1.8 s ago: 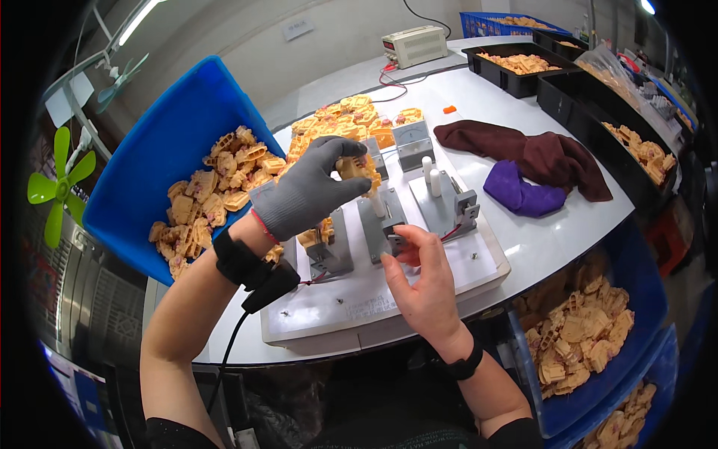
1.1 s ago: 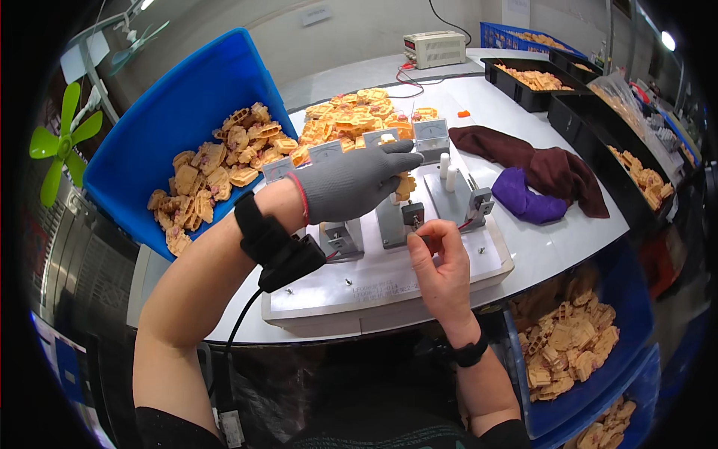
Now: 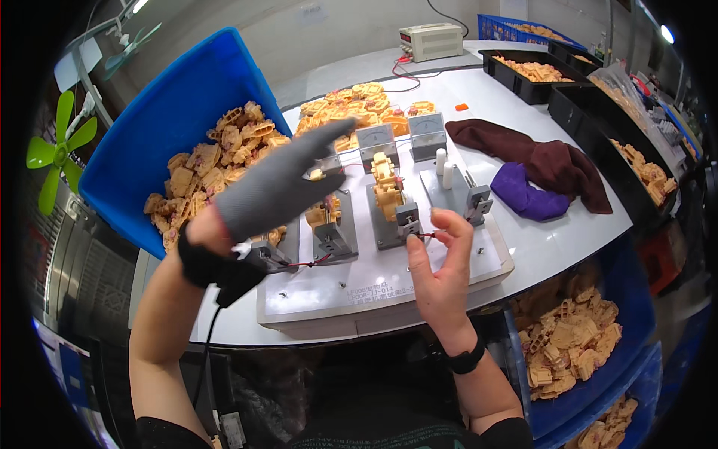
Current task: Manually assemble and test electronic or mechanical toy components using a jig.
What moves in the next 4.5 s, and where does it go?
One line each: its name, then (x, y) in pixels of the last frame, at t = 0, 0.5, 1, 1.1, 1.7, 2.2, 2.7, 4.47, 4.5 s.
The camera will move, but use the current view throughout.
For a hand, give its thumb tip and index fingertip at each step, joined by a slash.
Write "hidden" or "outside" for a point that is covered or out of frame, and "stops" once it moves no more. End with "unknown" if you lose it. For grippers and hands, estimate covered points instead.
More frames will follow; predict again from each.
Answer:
yellow plastic toy gearbox: hidden (254, 219) (249, 238) (237, 239) (297, 190) (423, 226) (417, 229) (418, 122) (419, 122)
left hand: (340, 182)/(352, 125) (244, 210)/(230, 188) (251, 235)/(240, 222) (240, 237)/(232, 224) (299, 214)/(292, 143) (390, 233)/(380, 181) (392, 268)/(392, 203) (425, 98)/(415, 94) (427, 98)/(420, 97)
right hand: (409, 244)/(434, 214) (423, 250)/(443, 218) (428, 248)/(449, 217) (427, 248)/(449, 216) (385, 274)/(406, 219) (453, 263)/(454, 209) (443, 260)/(446, 238) (476, 212)/(482, 208) (476, 213)/(482, 211)

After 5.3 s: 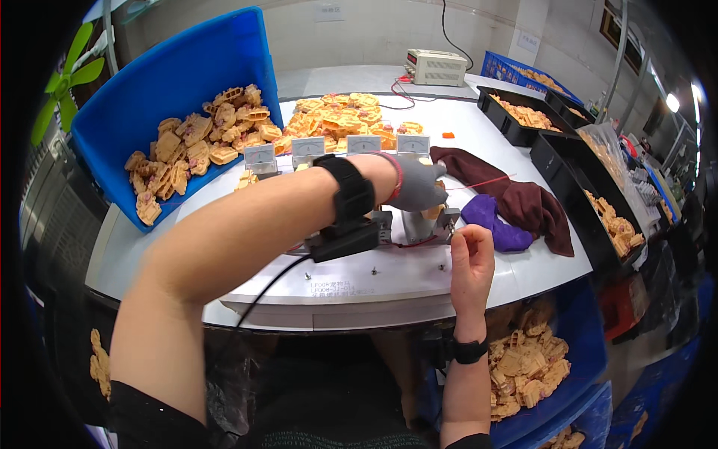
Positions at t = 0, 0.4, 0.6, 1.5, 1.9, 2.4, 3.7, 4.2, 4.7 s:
left hand: (445, 199)/(439, 173) (424, 217)/(441, 193) (432, 227)/(430, 209) (231, 281)/(231, 259) (220, 269)/(231, 255) (233, 248)/(244, 237) (193, 214)/(202, 205) (198, 211)/(207, 203) (202, 213)/(211, 208)
right hand: (453, 236)/(457, 236) (464, 237)/(466, 234) (467, 235)/(465, 227) (481, 240)/(473, 244) (485, 243)/(478, 250) (513, 228)/(511, 220) (496, 226)/(492, 224) (495, 226)/(490, 226) (251, 382)/(227, 375)

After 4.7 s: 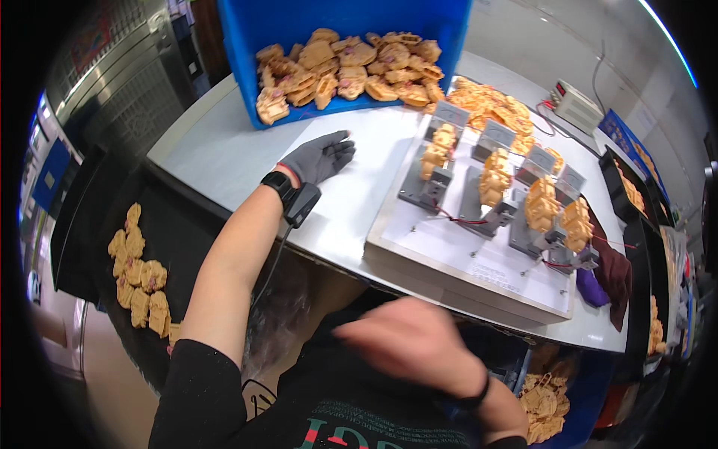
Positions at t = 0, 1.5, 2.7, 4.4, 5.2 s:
left hand: (338, 134)/(348, 133) (360, 113)/(359, 116) (347, 183)/(356, 167) (349, 187)/(359, 169) (347, 191)/(358, 170)
right hand: (366, 343)/(349, 331) (238, 373)/(229, 372) (596, 283)/(594, 276) (673, 288)/(671, 291) (659, 312)/(657, 299)

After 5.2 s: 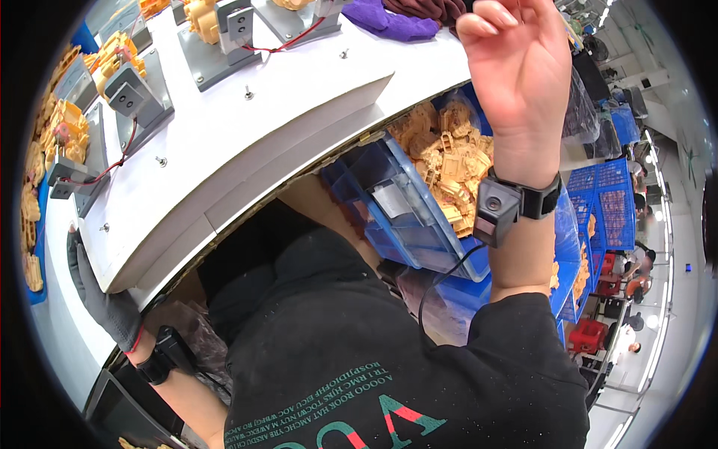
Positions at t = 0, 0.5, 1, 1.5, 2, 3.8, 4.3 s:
left hand: (88, 261)/(76, 233) (84, 255)/(74, 225) (81, 229)/(79, 210) (47, 195)/(44, 185) unknown

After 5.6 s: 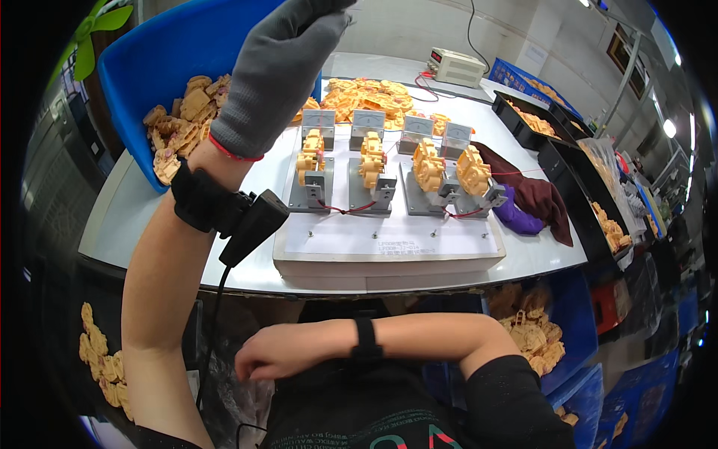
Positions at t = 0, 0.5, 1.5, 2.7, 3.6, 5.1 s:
left hand: (313, 39)/(335, 8) (274, 120)/(277, 112) (280, 120)/(283, 112) (235, 246)/(240, 231) (250, 249)/(250, 219) (246, 244)/(253, 223)
right hand: (259, 385)/(249, 383) (388, 440)/(377, 448) (420, 394)/(404, 384) (485, 245)/(484, 244) (483, 235)/(482, 236) (486, 241)/(485, 240)

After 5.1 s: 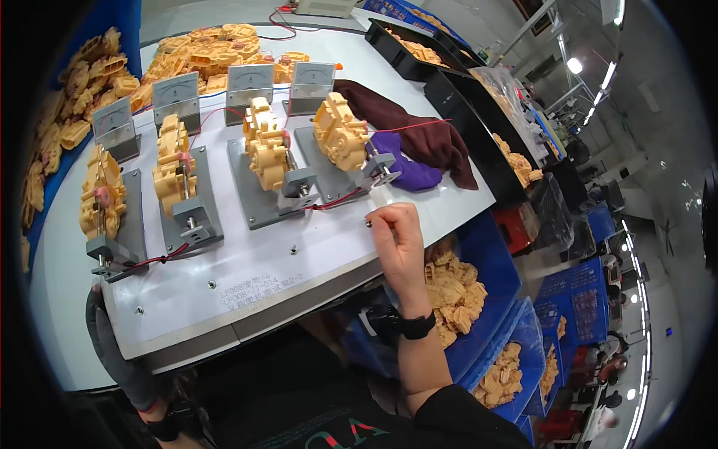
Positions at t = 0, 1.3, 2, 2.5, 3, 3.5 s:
right hand: (374, 221)/(372, 218) (380, 218)/(378, 217) (382, 218)/(379, 216) (352, 229)/(352, 220) (382, 213)/(381, 207) (384, 218)/(383, 214)

